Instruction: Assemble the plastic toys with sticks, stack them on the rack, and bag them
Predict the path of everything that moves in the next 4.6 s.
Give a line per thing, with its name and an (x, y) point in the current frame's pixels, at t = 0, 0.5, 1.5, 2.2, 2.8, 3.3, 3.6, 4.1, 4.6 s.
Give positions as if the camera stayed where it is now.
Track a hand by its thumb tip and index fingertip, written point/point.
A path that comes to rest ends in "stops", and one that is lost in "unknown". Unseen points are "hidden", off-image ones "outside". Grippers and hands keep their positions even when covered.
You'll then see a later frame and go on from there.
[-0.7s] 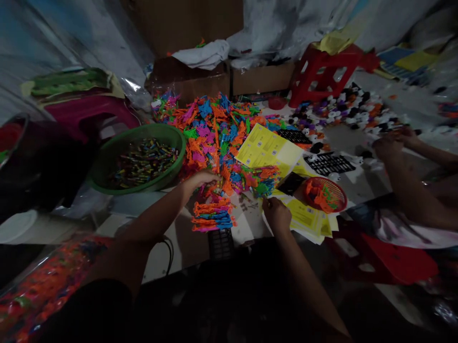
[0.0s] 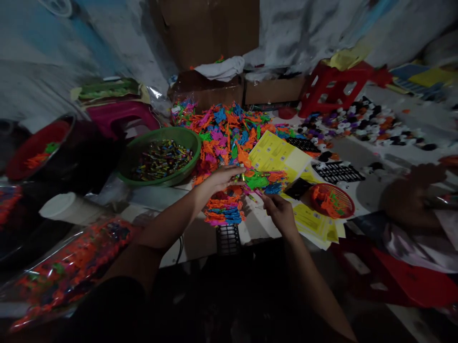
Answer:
green plastic stick toy: (257, 182) (257, 184) (243, 210) (261, 202) (247, 227) (239, 225) stops
orange plastic stick toy: (243, 157) (242, 156) (237, 170) (190, 194) (213, 230) (215, 227) (217, 227) (214, 226) (218, 224)
left hand: (246, 170)/(245, 169) (245, 167)/(244, 170) (243, 189)/(243, 195) (201, 215)/(198, 205) (214, 234)/(214, 231) (217, 232)/(214, 232) (217, 232)/(214, 232) (216, 231)/(213, 231) (219, 230)/(217, 229)
right hand: (263, 195)/(262, 203) (256, 197)/(257, 192) (251, 219)/(244, 217) (256, 221)/(254, 219) (241, 232)/(240, 229) (239, 229)/(238, 228) (239, 229)/(238, 226) (237, 228)/(237, 224) (235, 228)/(235, 222)

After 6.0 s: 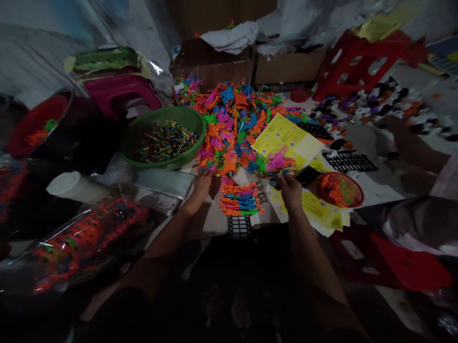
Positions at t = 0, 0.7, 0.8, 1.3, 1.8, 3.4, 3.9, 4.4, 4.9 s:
orange plastic stick toy: (223, 169) (192, 209) (213, 229) (228, 223) (235, 219) (230, 216) stops
pink plastic stick toy: (278, 160) (297, 233) (275, 228) (260, 222) (263, 221) (254, 216) stops
green plastic stick toy: hidden hidden hidden hidden hidden (262, 163) (270, 161) (304, 194) (279, 226)
pink and orange plastic stick toy: hidden hidden hidden hidden hidden hidden hidden (211, 168) (171, 201)
left hand: (214, 178)/(216, 176) (205, 210)/(202, 204) (217, 228)/(214, 225) (226, 222)/(225, 219) (229, 220)/(226, 221) unknown
right hand: (275, 176)/(272, 180) (268, 229)/(266, 225) (258, 226)/(256, 223) (251, 221)/(251, 222) (250, 221)/(249, 218) (260, 176)/(263, 175) (270, 169)/(272, 168) (286, 198)/(283, 198) (262, 226)/(260, 221)

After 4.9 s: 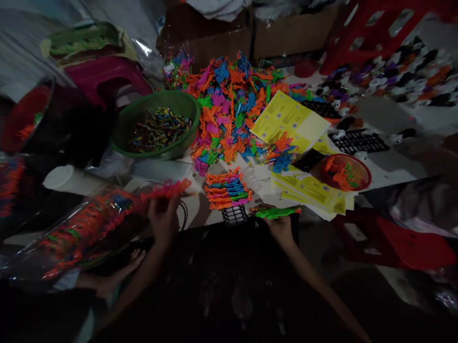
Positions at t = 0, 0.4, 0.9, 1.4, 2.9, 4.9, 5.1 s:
green plastic stick toy: (277, 212) (255, 208) (262, 203) (260, 202) (253, 202) stops
pink and orange plastic stick toy: (165, 191) (214, 215) (229, 198) (233, 198) (233, 195) (233, 207) (233, 207)
green plastic stick toy: hidden hidden hidden hidden hidden (287, 212) (278, 225)
orange plastic stick toy: hidden hidden hidden hidden hidden (233, 163) (219, 178)
left hand: (176, 194)/(171, 190) (215, 215)/(217, 216) (225, 197)/(226, 199) (228, 200)/(229, 199) (233, 200)/(233, 198) (212, 166)/(215, 160) unknown
right hand: (260, 213)/(258, 207) (249, 208)/(249, 210) (253, 204)/(254, 206) (253, 204)/(254, 204) (249, 203)/(251, 205) (268, 215)/(270, 217) (261, 219)/(261, 215)

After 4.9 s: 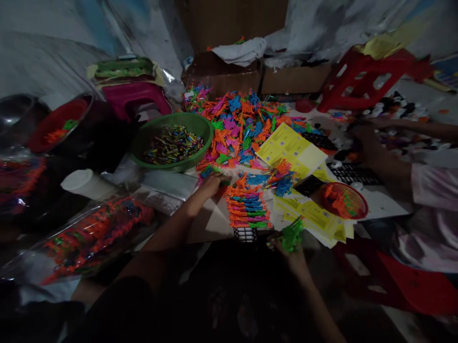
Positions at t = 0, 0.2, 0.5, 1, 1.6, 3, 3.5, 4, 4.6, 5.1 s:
green plastic stick toy: (291, 234) (289, 250) (283, 241) (272, 231) (264, 220) (260, 221) stops
orange plastic stick toy: (240, 182) (236, 193) (223, 224) (246, 230) (249, 216) (241, 221) stops
green plastic stick toy: hidden hidden hidden hidden hidden (216, 174) (213, 188) (212, 196) (204, 203) (198, 208)
orange plastic stick toy: hidden hidden hidden hidden hidden hidden hidden hidden (279, 173) (302, 243)
right hand: (272, 236)/(273, 238) (264, 239)/(265, 235) (263, 238)/(260, 239) (256, 228)/(257, 231) (250, 222)/(249, 216) (268, 197)/(264, 196) (258, 182)/(258, 184) (258, 186)/(261, 184) (265, 189)/(267, 189) (279, 239)/(277, 238)

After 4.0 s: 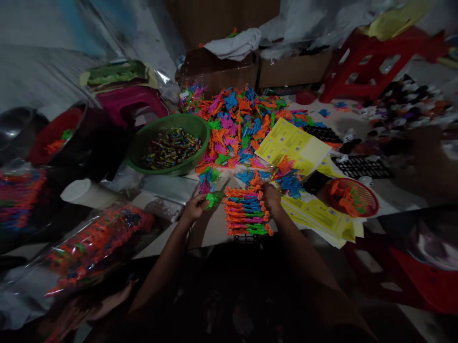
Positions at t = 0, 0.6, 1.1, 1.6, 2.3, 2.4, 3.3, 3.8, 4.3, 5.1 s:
black plastic grid rack: (246, 238) (246, 238) (246, 238) (246, 238) (242, 233) stops
green plastic stick toy: (213, 199) (205, 206) (199, 212) (193, 223) (232, 225) (232, 224) (234, 223) (228, 222) (231, 219) (236, 222)
orange plastic stick toy: hidden (281, 172) (307, 247) (270, 239) (264, 230) (260, 226) (254, 225) (256, 225) stops
left hand: (209, 201)/(211, 197) (214, 216)/(214, 213) (213, 222)/(212, 219) (204, 236)/(201, 232) (229, 228)/(228, 225) (229, 228)/(229, 223) (232, 226)/(230, 223) (232, 225)/(229, 229) (232, 223)/(228, 227) (231, 226)/(232, 225)
right hand: (260, 186)/(263, 183) (267, 189)/(269, 189) (283, 242)/(282, 241) (261, 238)/(257, 236) (254, 229)/(253, 228) (253, 228)/(253, 228) (251, 226)/(251, 222) (251, 227)/(249, 223) (250, 226)/(248, 220) (255, 227)/(254, 224)

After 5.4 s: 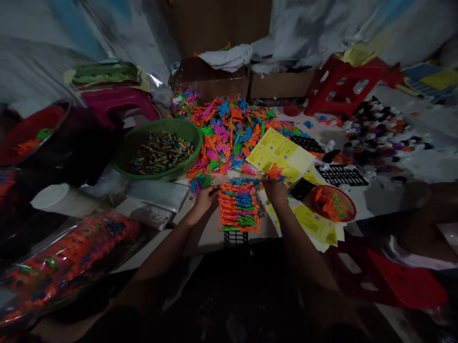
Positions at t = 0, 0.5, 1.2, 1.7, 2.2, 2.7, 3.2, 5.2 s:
orange plastic stick toy: (275, 172) (277, 168) (310, 225) (258, 243) (255, 236) (251, 231) (246, 229) (248, 232)
blue plastic stick toy: (238, 182) (228, 175) (214, 165) (217, 233) (227, 224) (226, 223) (226, 224) (230, 234)
right hand: (265, 181)/(267, 185) (265, 179)/(265, 183) (282, 229)/(283, 227) (250, 240)/(246, 232) (247, 235)/(245, 228) (247, 232)/(247, 228) (246, 230)/(246, 227) (245, 170)/(245, 167)

